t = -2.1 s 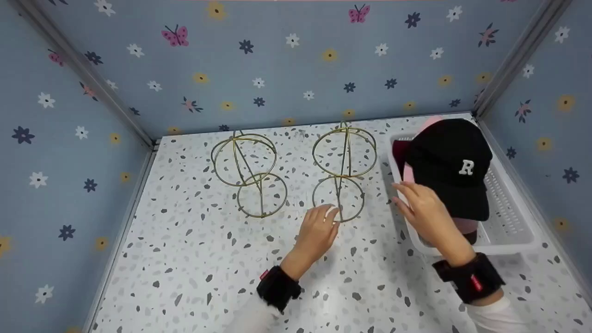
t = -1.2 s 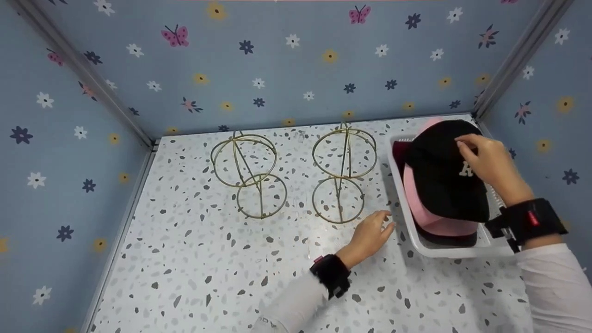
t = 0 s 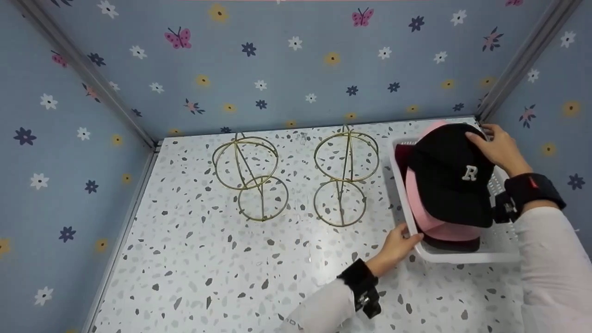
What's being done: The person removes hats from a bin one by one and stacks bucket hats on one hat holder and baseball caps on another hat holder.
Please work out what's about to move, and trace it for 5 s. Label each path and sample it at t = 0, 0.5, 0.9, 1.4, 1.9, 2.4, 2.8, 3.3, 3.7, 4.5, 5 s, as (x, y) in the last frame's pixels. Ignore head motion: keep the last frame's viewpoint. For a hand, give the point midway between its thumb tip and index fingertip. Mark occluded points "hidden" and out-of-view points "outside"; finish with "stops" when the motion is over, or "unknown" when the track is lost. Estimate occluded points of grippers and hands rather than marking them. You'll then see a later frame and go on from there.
black baseball cap with white R: (450, 171) (451, 172) (451, 173) (453, 176) (460, 171) (460, 162) (457, 152) (447, 149) (431, 153) (404, 161) (390, 148)
left hand: (413, 226) (413, 226) (413, 226) (412, 226) (413, 226) (412, 227) (405, 226) (390, 211) (381, 201) (364, 205) (352, 197)
right hand: (469, 124) (467, 134) (467, 136) (471, 140) (480, 136) (485, 127) (488, 116) (481, 113) (467, 118) (443, 123) (444, 119)

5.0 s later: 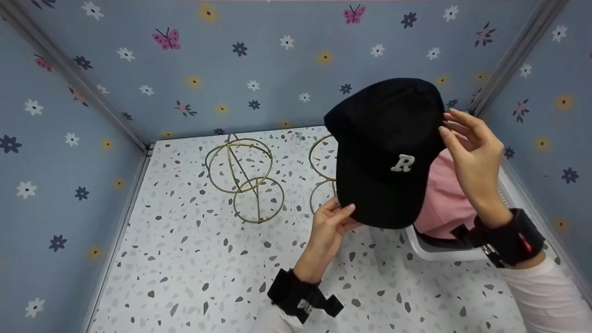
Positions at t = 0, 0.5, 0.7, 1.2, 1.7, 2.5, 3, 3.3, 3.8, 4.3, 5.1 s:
black baseball cap with white R: (385, 148) (371, 137) (365, 135) (360, 137) (360, 135) (355, 135) (352, 126) (349, 124) (347, 133) (348, 143) (348, 160)
left hand: (348, 198) (335, 192) (332, 191) (329, 192) (327, 185) (287, 129) (291, 113) (292, 111) (292, 120) (293, 130) (295, 145)
right hand: (439, 117) (427, 148) (417, 160) (395, 178) (393, 180) (393, 176) (388, 164) (384, 159) (383, 166) (381, 174) (383, 191)

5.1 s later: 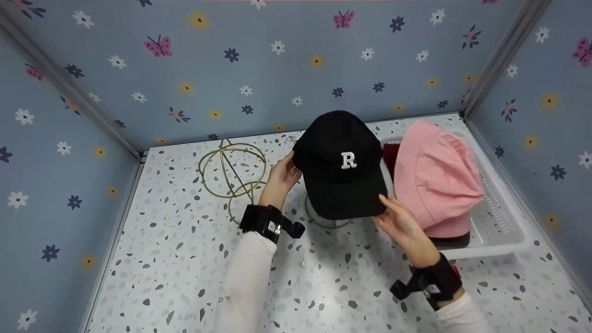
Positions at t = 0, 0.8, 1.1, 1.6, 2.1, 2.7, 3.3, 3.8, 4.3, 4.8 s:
black baseball cap with white R: (340, 163) (338, 175) (338, 175) (337, 175) stops
left hand: (288, 148) (288, 160) (289, 163) (291, 161) (288, 163) (290, 163) (287, 162) stops
right hand: (376, 192) (367, 200) (367, 200) (367, 200) (365, 202) (364, 205) (363, 209) (361, 210) (357, 214) (352, 219)

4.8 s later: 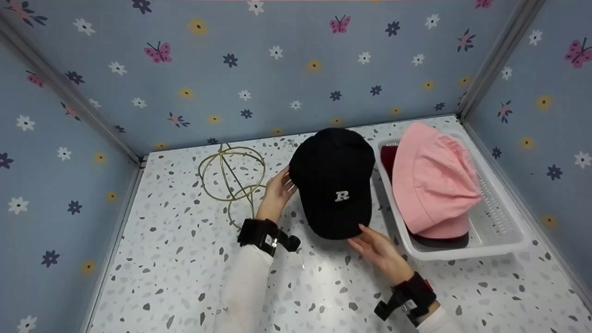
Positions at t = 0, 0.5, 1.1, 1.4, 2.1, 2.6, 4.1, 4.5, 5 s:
left hand: (284, 163) (284, 165) (275, 182) (279, 187) (306, 194) (343, 203) (398, 223) (403, 227) (403, 229)
right hand: (351, 221) (354, 225) (352, 225) (351, 222) (366, 209) (394, 180) (446, 136) (448, 134) (448, 141)

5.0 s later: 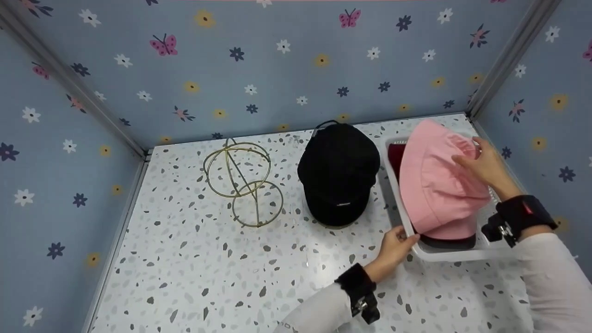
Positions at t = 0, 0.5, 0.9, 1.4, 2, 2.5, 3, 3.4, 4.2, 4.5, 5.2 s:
pink bucket hat: (441, 176) (441, 176) (441, 178) (439, 175) (439, 168) (443, 161) (440, 158) (428, 160) (403, 179) (396, 186) (377, 190)
left hand: (410, 229) (409, 229) (409, 229) (408, 230) (406, 230) (386, 219) (386, 200) (379, 189) (361, 184) (361, 193) (343, 199)
right hand: (458, 141) (449, 152) (449, 155) (448, 151) (452, 147) (459, 143) (463, 143) (458, 148) (432, 158) (421, 161) (400, 158)

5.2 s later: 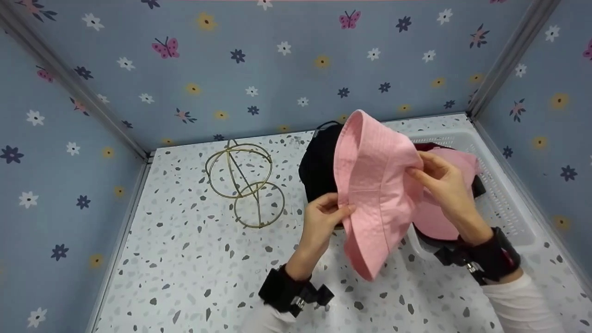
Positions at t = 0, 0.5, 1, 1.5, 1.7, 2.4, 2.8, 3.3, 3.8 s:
pink bucket hat: (378, 190) (356, 186) (336, 181) (339, 184) (342, 188) (349, 194) (338, 199) (330, 200) (316, 205)
left hand: (345, 199) (328, 198) (315, 198) (320, 207) (325, 211) (325, 213) (318, 214) (312, 212) (289, 213)
right hand: (401, 158) (393, 166) (355, 191) (339, 200) (339, 205) (340, 214) (336, 216) (334, 211) (334, 202)

